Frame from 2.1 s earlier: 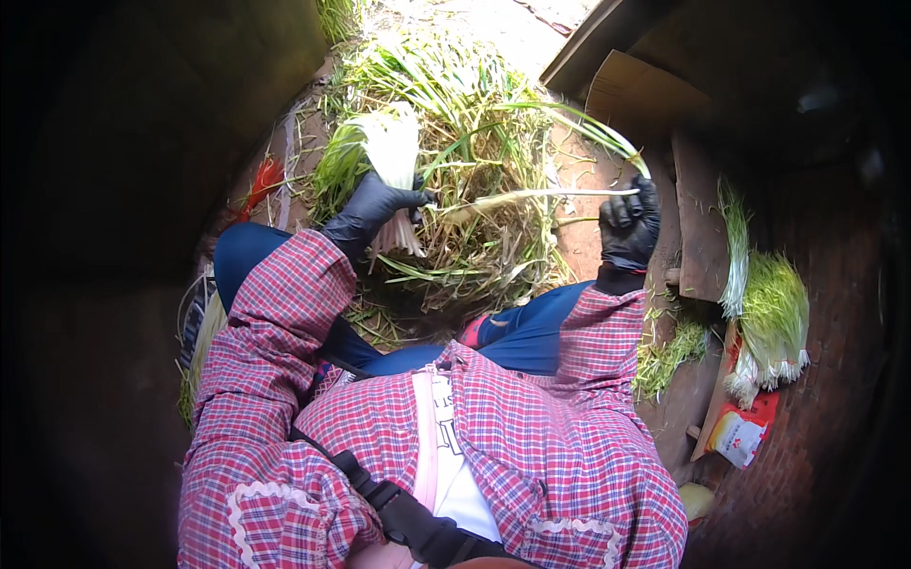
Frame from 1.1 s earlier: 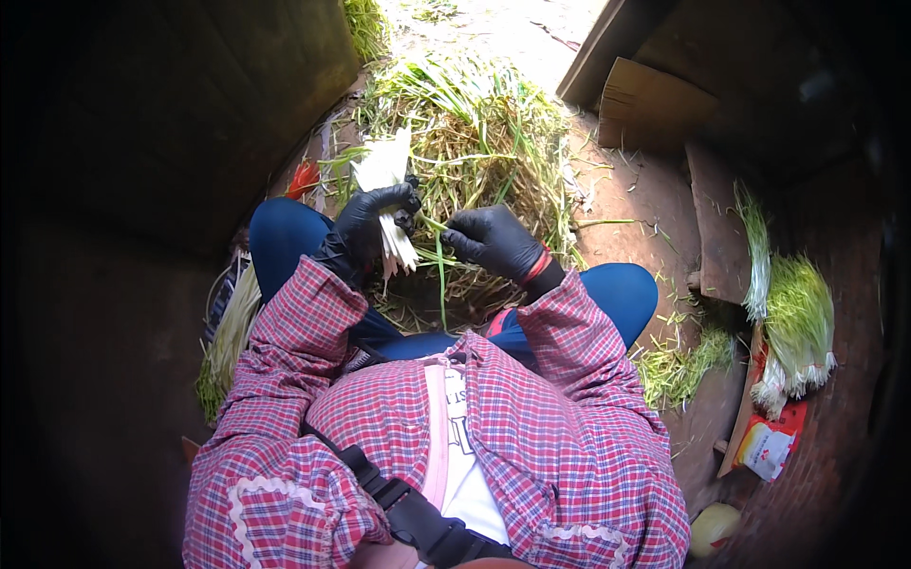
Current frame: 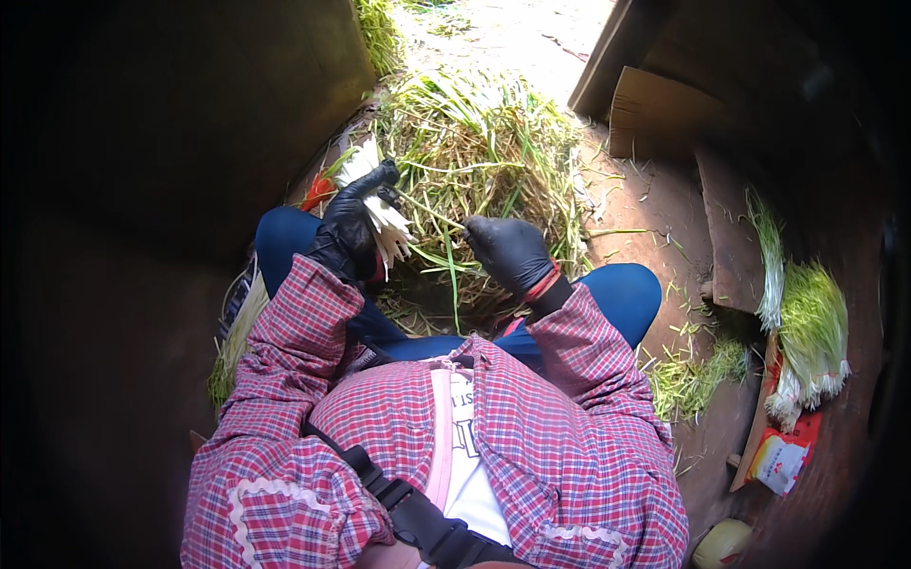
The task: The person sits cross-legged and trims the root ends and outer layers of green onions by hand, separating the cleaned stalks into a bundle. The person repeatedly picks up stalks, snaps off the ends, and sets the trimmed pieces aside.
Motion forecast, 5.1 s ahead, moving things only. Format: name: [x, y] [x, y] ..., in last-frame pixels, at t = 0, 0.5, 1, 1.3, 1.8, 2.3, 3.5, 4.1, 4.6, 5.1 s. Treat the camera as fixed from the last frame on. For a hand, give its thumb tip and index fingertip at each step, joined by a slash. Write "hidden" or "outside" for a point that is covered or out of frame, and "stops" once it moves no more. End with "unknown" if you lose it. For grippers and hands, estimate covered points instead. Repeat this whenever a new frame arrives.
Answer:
bundle of trimmed green onions: [366, 182] [312, 267] [311, 257] [372, 162] [312, 200] [321, 199] [342, 207] [359, 197] [312, 194] [289, 204]
left hand: [385, 175]/[391, 172] [288, 317]/[293, 307] [268, 302]/[291, 288] [290, 236]/[286, 157] [304, 129]/[325, 82] [366, 119]/[360, 95] [355, 125]/[355, 98] [331, 115]/[330, 97] [225, 124]/[235, 109] [176, 150]/[194, 130]
right hand: [469, 242]/[471, 227] [426, 238]/[425, 202] [330, 252]/[335, 231] [349, 183]/[329, 165] [302, 231]/[274, 204] [288, 84]/[273, 44] [319, 112]/[312, 68] [258, 112]/[266, 31] [397, 217]/[398, 207] [421, 212]/[426, 212]

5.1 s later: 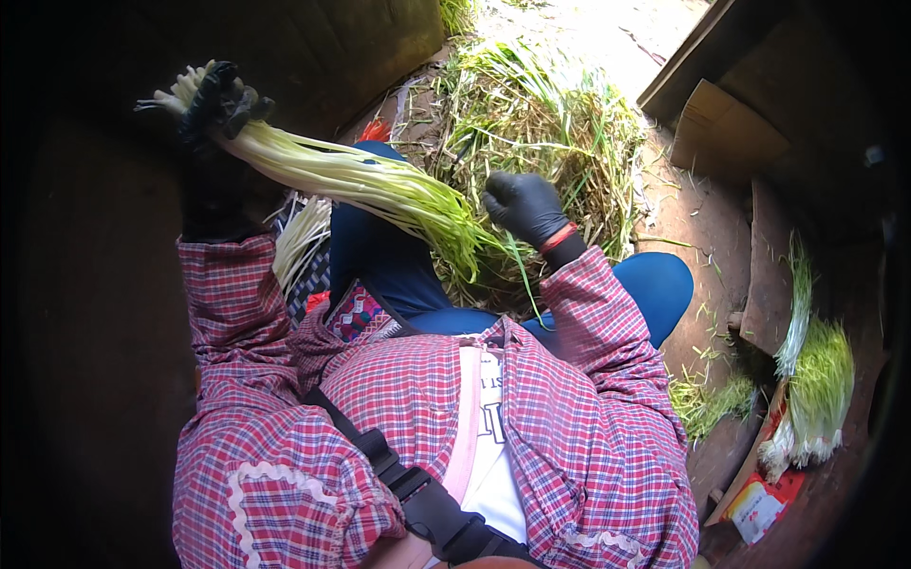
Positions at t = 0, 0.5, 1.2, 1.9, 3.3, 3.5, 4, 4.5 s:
bundle of trimmed green onions: [342, 171] [333, 164] [356, 165] [299, 178] [252, 210] [256, 209] [253, 209] [260, 245]
left hand: [201, 95]/[227, 71] [184, 91]/[235, 55] [223, 91]/[254, 55] [113, 174]/[125, 183] [62, 240]/[73, 227] [60, 238]/[70, 236] [66, 238]/[69, 225] [58, 235]/[70, 230]
right hand: [490, 194]/[495, 194] [433, 211]/[432, 201] [406, 194]/[425, 87] [481, 214]/[483, 203] [399, 271]/[407, 260] [431, 237]/[441, 237] [421, 276]/[424, 257] [493, 253]/[499, 248]

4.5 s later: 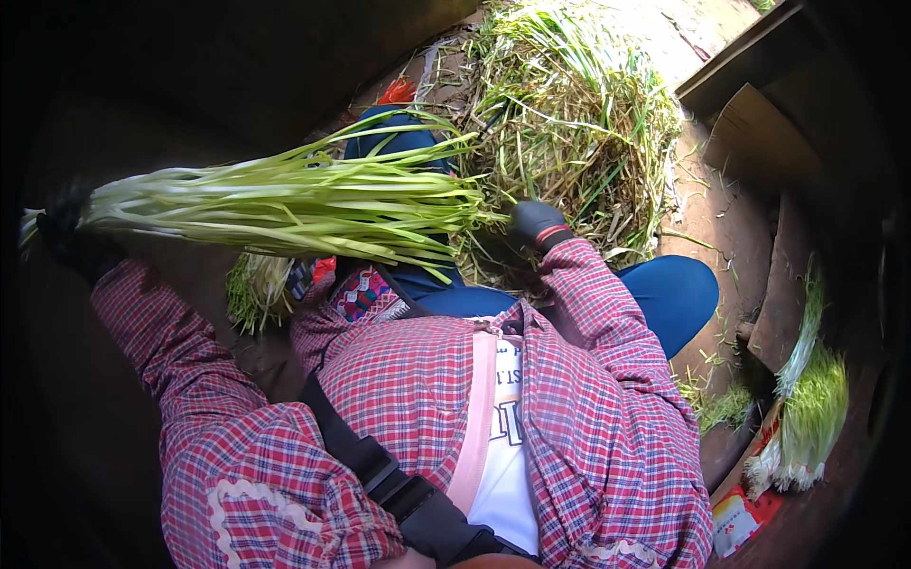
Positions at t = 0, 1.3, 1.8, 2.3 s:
bundle of trimmed green onions: [263, 203] [259, 329] [331, 106] [281, 194]
left hand: [48, 205]/[61, 199] [49, 322]/[78, 318] unknown
right hand: [513, 229]/[519, 223] [406, 235]/[398, 209] [567, 198]/[576, 193] [543, 211]/[552, 203]

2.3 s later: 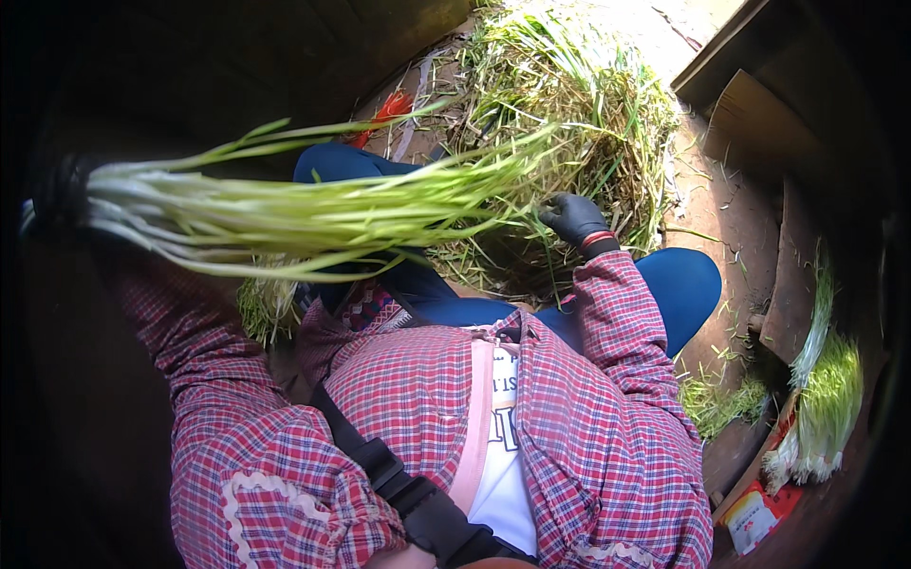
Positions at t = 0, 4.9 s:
bundle of trimmed green onions: [285, 211] [256, 209]
right hand: [541, 214]/[550, 205] [462, 243]/[464, 237]

